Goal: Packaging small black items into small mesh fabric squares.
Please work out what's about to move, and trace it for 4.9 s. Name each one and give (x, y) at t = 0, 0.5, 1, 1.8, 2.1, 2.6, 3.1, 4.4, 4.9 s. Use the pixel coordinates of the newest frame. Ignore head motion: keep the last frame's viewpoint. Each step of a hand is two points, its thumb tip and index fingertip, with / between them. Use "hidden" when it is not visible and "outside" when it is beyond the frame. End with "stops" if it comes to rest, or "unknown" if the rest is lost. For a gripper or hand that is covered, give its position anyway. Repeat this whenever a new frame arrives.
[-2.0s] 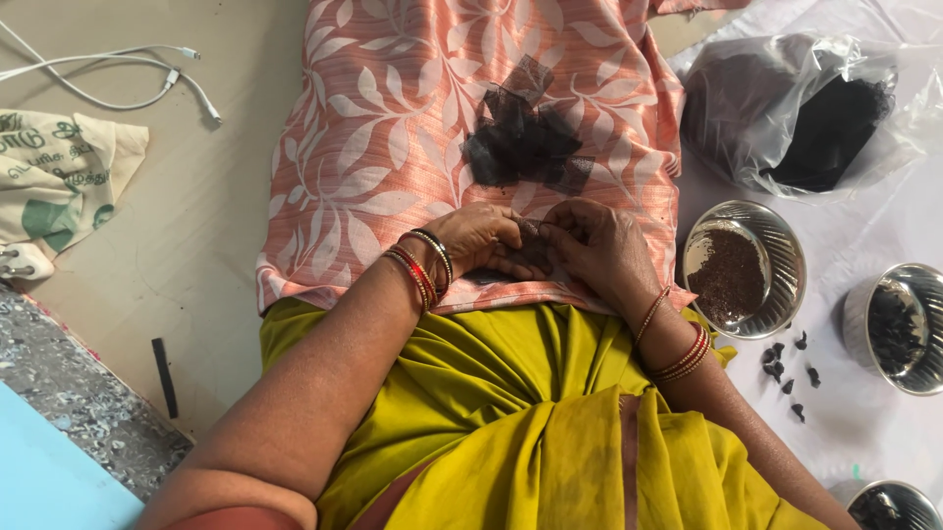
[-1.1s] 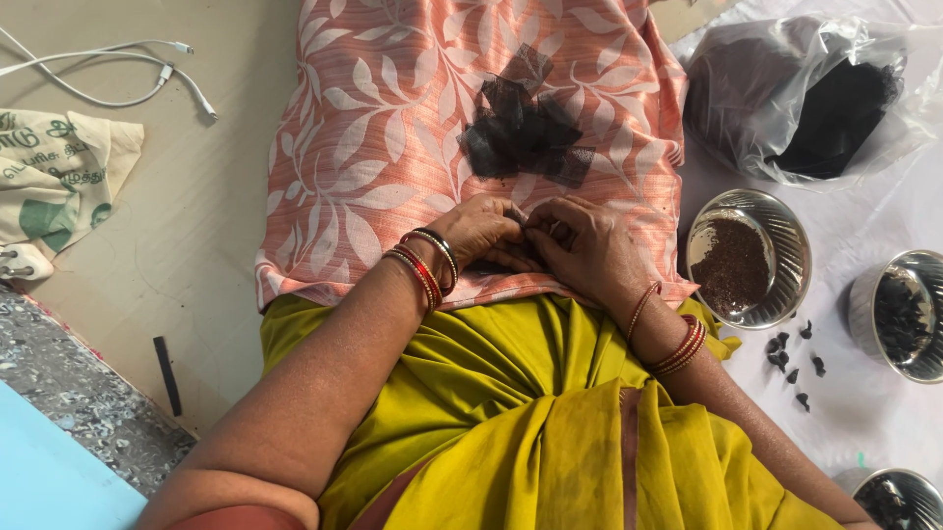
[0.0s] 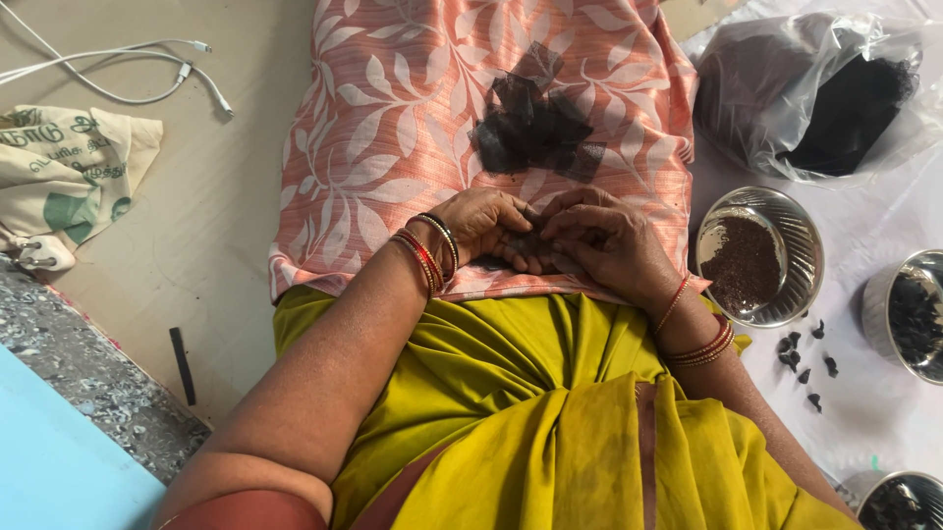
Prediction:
small black mesh pouch: (533, 219) (533, 226) (537, 226) (532, 229) (536, 225) (536, 225) (536, 215) (542, 233) (544, 238)
left hand: (529, 224)/(548, 235) (528, 224)/(546, 228) (526, 225)/(545, 228) (531, 229)/(533, 231) (526, 231)/(535, 227) (529, 224)/(530, 220) (530, 215)/(533, 195) (536, 234)/(539, 180) (540, 247)/(552, 245)
right hand: (557, 251)/(550, 235) (554, 241)/(550, 230) (554, 234)/(554, 221) (547, 239)/(547, 230) (542, 237)/(546, 215) (546, 233)/(550, 218) (553, 221)/(556, 211) (556, 233)/(554, 219) (559, 240)/(554, 229)

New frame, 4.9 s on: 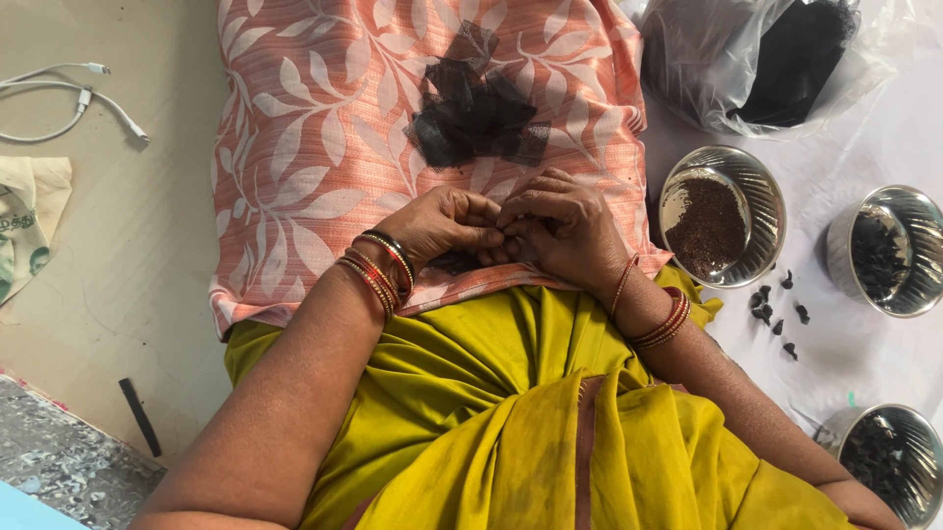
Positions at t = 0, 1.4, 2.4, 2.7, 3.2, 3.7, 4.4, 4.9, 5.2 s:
small black mesh pouch: (502, 230) (494, 233) (509, 217) (510, 217) (506, 217) (513, 222) (527, 209) (506, 196) (513, 205)
left hand: (500, 238)/(513, 234) (501, 245)/(517, 243) (508, 212)/(511, 233) (509, 210)/(519, 234) (508, 207)/(501, 233) (510, 216)/(513, 228) (513, 225)/(523, 208) (512, 195)/(506, 224) (511, 202)/(503, 229)
right hand: (517, 230)/(509, 220) (523, 241)/(505, 231) (519, 218)/(517, 207) (527, 211)/(523, 202) (509, 243)/(508, 201) (519, 233)/(524, 218) (540, 202)/(550, 232) (513, 234)/(503, 179) (521, 238)/(520, 214)

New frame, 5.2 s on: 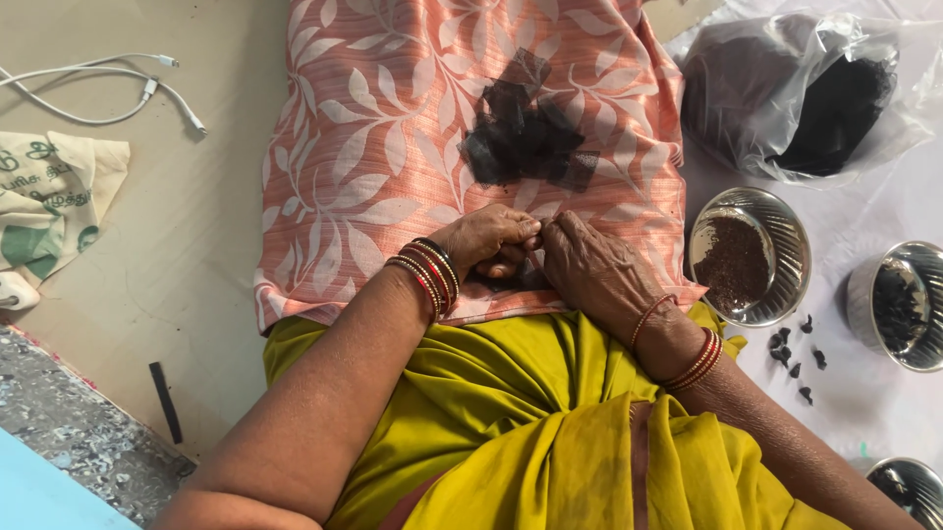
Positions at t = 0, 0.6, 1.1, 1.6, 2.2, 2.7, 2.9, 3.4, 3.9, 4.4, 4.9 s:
left hand: (538, 224)/(528, 249) (548, 255)/(543, 234) (539, 199)/(529, 259) (538, 223)/(532, 248) (534, 234)/(540, 232) (539, 224)/(542, 219) (535, 224)/(537, 221) (531, 223)/(533, 229) (536, 224)/(526, 233) (532, 222)/(525, 230) (537, 223)/(540, 220)
right hand: (546, 259)/(547, 236) (559, 233)/(561, 240) (547, 245)/(557, 240) (535, 254)/(553, 241) (549, 241)/(553, 242) (554, 228)/(547, 242) (552, 229)/(551, 243) (541, 236)/(545, 218) (534, 249)/(539, 232) (538, 247)/(547, 237) (552, 227)/(553, 235)

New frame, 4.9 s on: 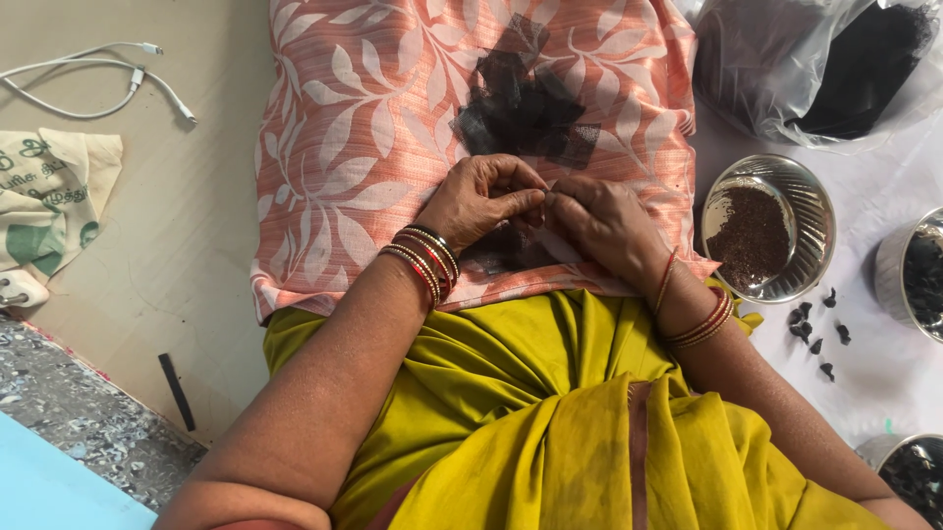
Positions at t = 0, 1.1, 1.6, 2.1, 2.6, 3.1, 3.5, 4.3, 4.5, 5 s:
small black mesh pouch: (548, 191) (550, 200) (556, 195) (562, 190) (554, 174) (571, 164) (567, 168) (548, 182) (546, 181) (555, 186)
left hand: (540, 197)/(543, 193) (547, 203)/(546, 211) (554, 207)/(550, 200) (559, 207)/(550, 195) (544, 176)/(547, 172) (555, 170)/(567, 160) (562, 173)/(557, 157) (544, 176)/(546, 205) (544, 176)/(539, 205) (554, 195)/(540, 192)
right hand: (555, 201)/(557, 209) (566, 201)/(569, 177) (565, 195)/(592, 166) (565, 190)/(596, 164) (560, 180)/(567, 171) (582, 163)/(561, 172) (579, 169)/(565, 174) (556, 184)/(552, 178) (556, 182)/(550, 168) (562, 178)/(561, 193)

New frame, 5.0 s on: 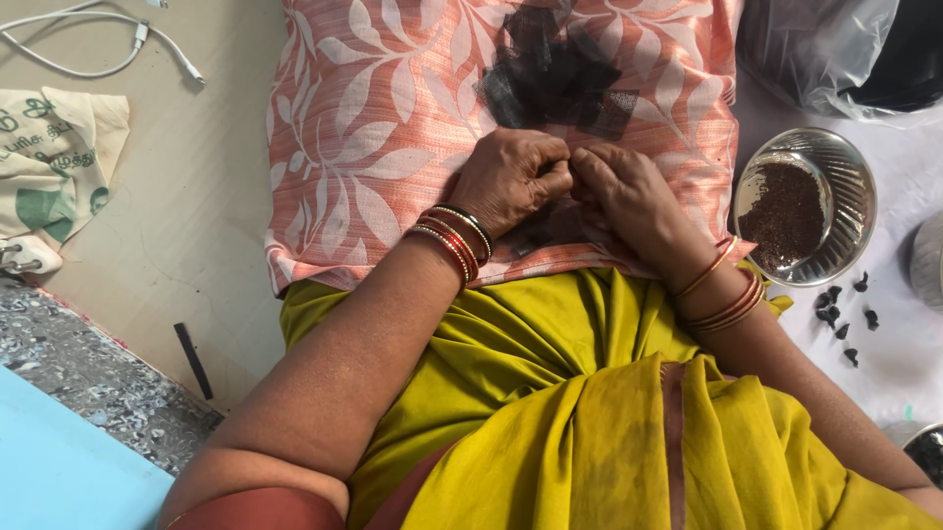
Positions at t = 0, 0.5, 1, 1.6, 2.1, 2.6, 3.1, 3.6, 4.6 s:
small black mesh pouch: (570, 163) (560, 155) (569, 172) (567, 162) (561, 175) (560, 171) (841, 320) (829, 337) hidden
left hand: (569, 173)/(554, 170) (561, 149)/(545, 179) (568, 190)/(569, 180) (561, 161)/(548, 183) (562, 186)/(542, 184) (545, 188)/(545, 170) (536, 193)/(528, 184) stops
right hand: (578, 156)/(576, 172) (569, 172)/(567, 148) (572, 168)/(577, 181) (575, 167)/(569, 158) (572, 177)/(572, 173) (603, 172)/(593, 185) (858, 321)/(844, 318) (825, 337)/(840, 334) (810, 262)/(817, 260)

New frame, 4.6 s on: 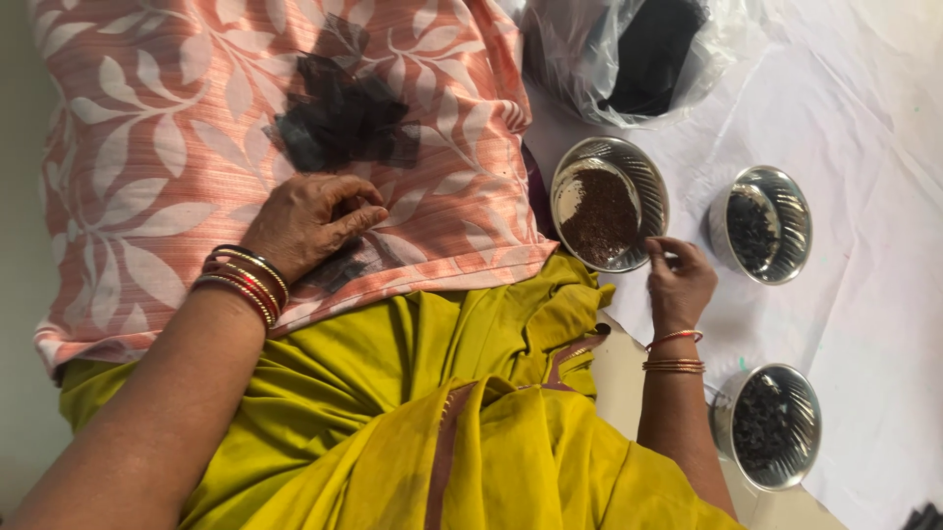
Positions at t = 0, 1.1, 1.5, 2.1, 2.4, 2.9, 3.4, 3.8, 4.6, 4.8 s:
black mesh fabric square: hidden hidden (359, 137) (363, 181) (363, 189) (344, 161) (386, 150) (370, 167) (386, 187) (385, 189)
left hand: (383, 215)/(374, 208) (223, 108)/(297, 106) (271, 127)/(342, 150) (364, 180)/(385, 183) (378, 198)/(396, 192) (316, 164)/(323, 160) (362, 172)/(367, 194) (374, 183)/(370, 181) (376, 195)/(375, 174) (377, 194)/(380, 173)
right hand: (647, 244)/(653, 242) (388, 180)/(376, 132) (421, 150)/(411, 119) (384, 216)/(358, 203) (380, 190)/(375, 160) (391, 162)/(385, 138) (403, 176)/(398, 146) (387, 190)/(382, 163) (394, 184)/(393, 177) (391, 183)/(395, 175)

